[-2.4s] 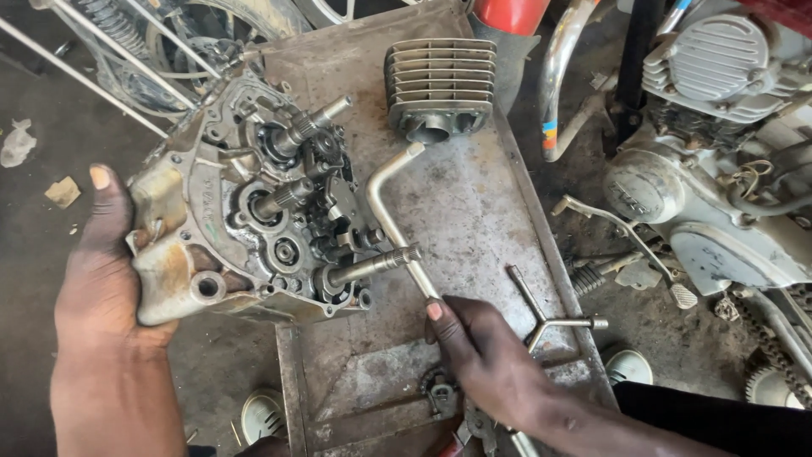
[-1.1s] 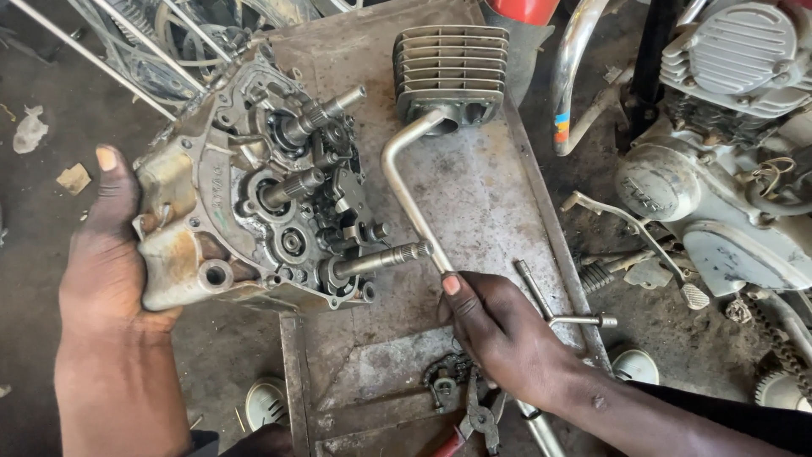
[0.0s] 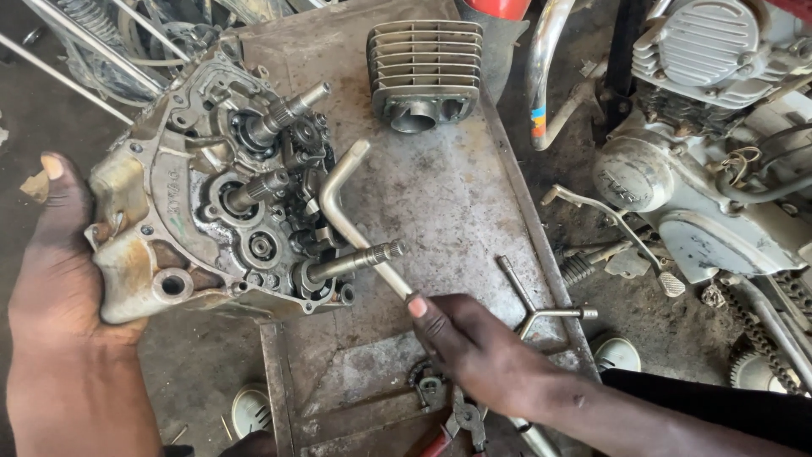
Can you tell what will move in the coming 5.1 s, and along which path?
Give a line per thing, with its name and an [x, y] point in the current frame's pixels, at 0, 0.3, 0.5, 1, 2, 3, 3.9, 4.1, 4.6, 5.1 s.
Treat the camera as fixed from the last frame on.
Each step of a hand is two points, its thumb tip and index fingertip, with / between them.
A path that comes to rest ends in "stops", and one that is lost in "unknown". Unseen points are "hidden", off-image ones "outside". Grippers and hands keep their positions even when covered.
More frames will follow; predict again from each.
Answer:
metal engine crankcase with long studs: [213, 197] [214, 197] [212, 201] [222, 194] [234, 188] [226, 189] [235, 191] stops
L-shaped steel socket wrench: [411, 297] [480, 221] [408, 305] [416, 284] [437, 264] [471, 223] [472, 224] [463, 250] [446, 264] [447, 264]
left hand: [54, 158]/[157, 139] [54, 154]/[147, 153] [49, 160]/[139, 144] [67, 152]/[140, 166] [84, 147]/[142, 164] [78, 158]/[131, 168] [94, 153]/[135, 168] [86, 156]/[140, 166] [89, 159]/[139, 175] [83, 154]/[136, 165]
right hand: [410, 301]/[435, 357] [489, 233]/[462, 294] [407, 313]/[421, 362] [422, 290]/[440, 351] [447, 268]/[451, 330] [481, 223]/[465, 283] [479, 222]/[471, 284] [468, 252]/[452, 311] [450, 272]/[445, 328] [446, 270]/[445, 320]

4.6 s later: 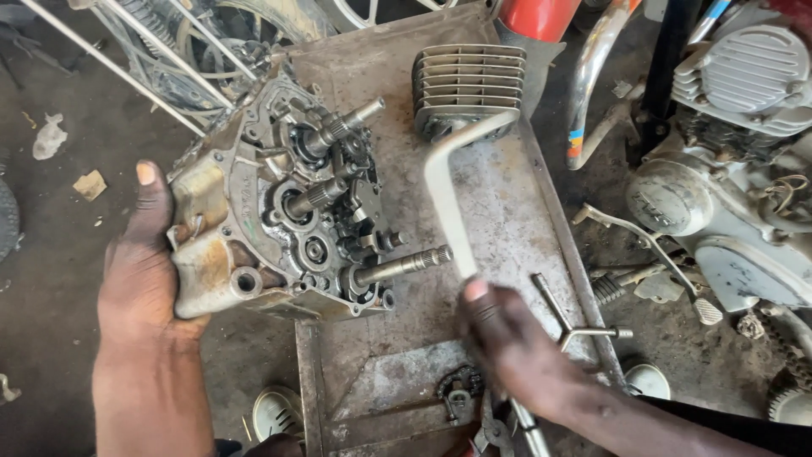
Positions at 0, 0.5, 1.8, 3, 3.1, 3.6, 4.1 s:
L-shaped steel socket wrench: [469, 279] [470, 279] [478, 249] [525, 217] [440, 284] stops
right hand: [473, 288]/[466, 342] [469, 285]/[466, 334] [492, 245]/[474, 303] [540, 220]/[495, 275] [448, 284]/[445, 347] [445, 281]/[455, 347] [447, 276]/[449, 342]

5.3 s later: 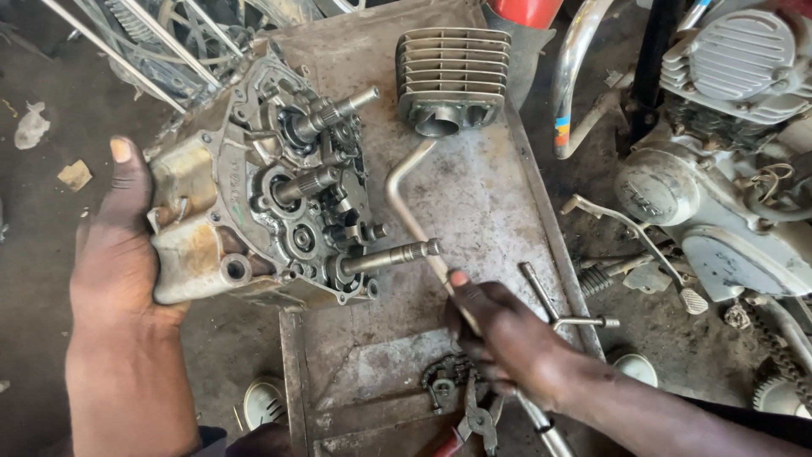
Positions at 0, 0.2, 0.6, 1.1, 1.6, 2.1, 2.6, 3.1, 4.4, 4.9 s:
L-shaped steel socket wrench: [448, 279] [526, 212] [473, 250] [476, 250] [473, 251] [472, 256] [456, 266] [447, 272] [437, 266] [448, 261]
right hand: [459, 277]/[461, 337] [540, 209]/[498, 271] [487, 251]/[473, 309] [489, 249]/[472, 301] [484, 250]/[472, 305] [478, 256]/[464, 310] [467, 276]/[459, 328] [458, 278]/[454, 329] [435, 273]/[460, 308] [453, 259]/[449, 314]

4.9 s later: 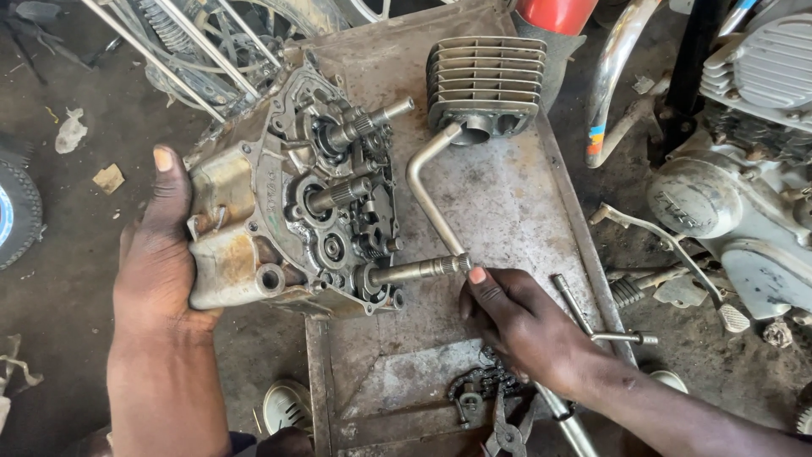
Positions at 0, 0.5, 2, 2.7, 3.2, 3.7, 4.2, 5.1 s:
L-shaped steel socket wrench: [467, 268] [453, 282] [464, 274] [485, 273] [474, 280] [468, 288] [465, 305] [465, 305]
small dark metal fitting: [471, 405] [471, 405] [471, 405] [471, 405] [471, 405] [471, 405] [488, 353] [514, 277]
left hand: [167, 153]/[204, 163] [176, 154]/[217, 165] [165, 153]/[212, 169] [167, 151]/[219, 165] [176, 153]/[224, 160] [173, 154]/[223, 162] [160, 156]/[209, 166] [157, 157]/[214, 161]
right hand: [472, 267]/[467, 322] [454, 285]/[456, 338] [465, 283]/[479, 327] [473, 277]/[484, 313] [469, 295]/[467, 290] [461, 289]/[470, 289] [477, 400]/[455, 396] [483, 287]/[476, 274]

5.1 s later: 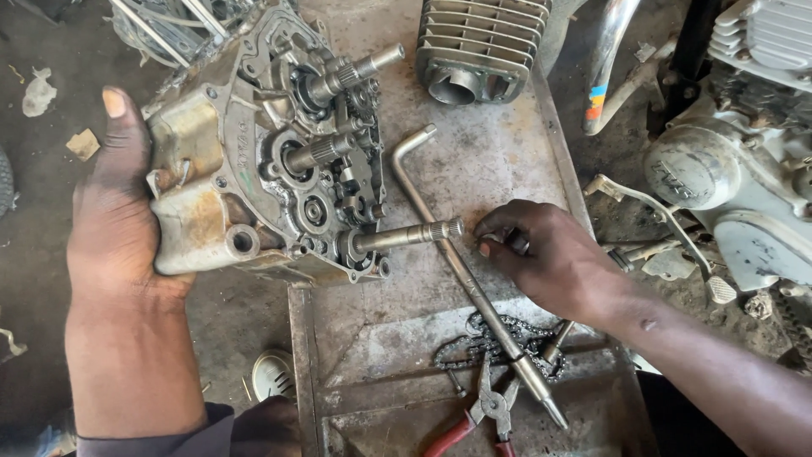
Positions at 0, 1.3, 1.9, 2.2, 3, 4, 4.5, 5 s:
metal engine crankcase with long studs: [263, 155] [283, 168] [282, 167] [298, 162] [322, 169] [314, 189] [316, 193] [351, 168]
L-shaped steel socket wrench: [459, 269] [468, 279] [507, 226] [513, 202] [485, 184] [512, 190] stops
small dark metal fitting: [515, 241] hidden [482, 250] stops
left hand: [118, 97]/[189, 108] [202, 96]/[221, 119] [198, 99]/[219, 126] [227, 111]/[235, 124] [274, 121]/[246, 191] [272, 20]/[244, 7] [233, 53]/[192, 69] [214, 55]/[182, 94]
right hand: [482, 252]/[474, 240] [464, 299]/[481, 281] [512, 252]/[517, 233] [505, 215]/[508, 200] [477, 181]/[468, 186] [354, 321]/[406, 142] [373, 280]/[388, 163] [435, 222]/[443, 107]

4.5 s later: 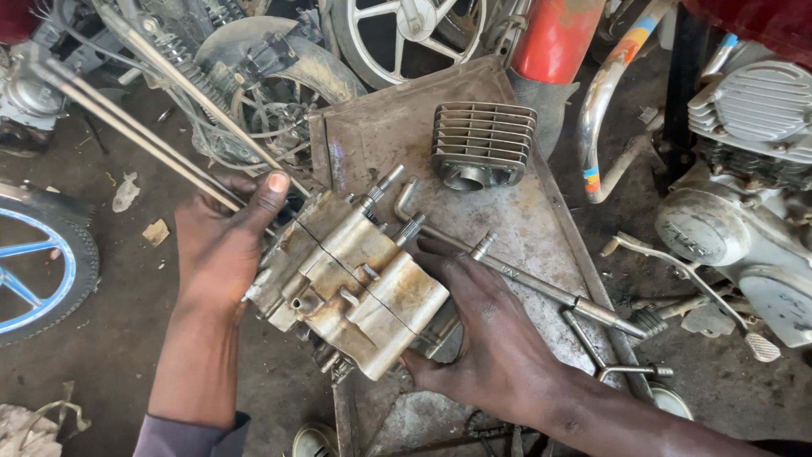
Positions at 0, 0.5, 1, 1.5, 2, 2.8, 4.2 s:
metal engine crankcase with long studs: [349, 282] [377, 259] [378, 265] [375, 269] [372, 272] [368, 271] [357, 286]
left hand: [286, 179]/[256, 194] [272, 181]/[248, 212] [270, 225]/[250, 234] [262, 264]/[247, 260] [290, 285]/[254, 241] [295, 291]/[256, 267] [235, 339]/[204, 290]
right hand: [399, 356]/[407, 254] [451, 300]/[450, 206] [466, 282]/[465, 186] [472, 272]/[465, 201] [471, 276]/[459, 201] [457, 236]/[460, 203] [449, 244]/[444, 219]

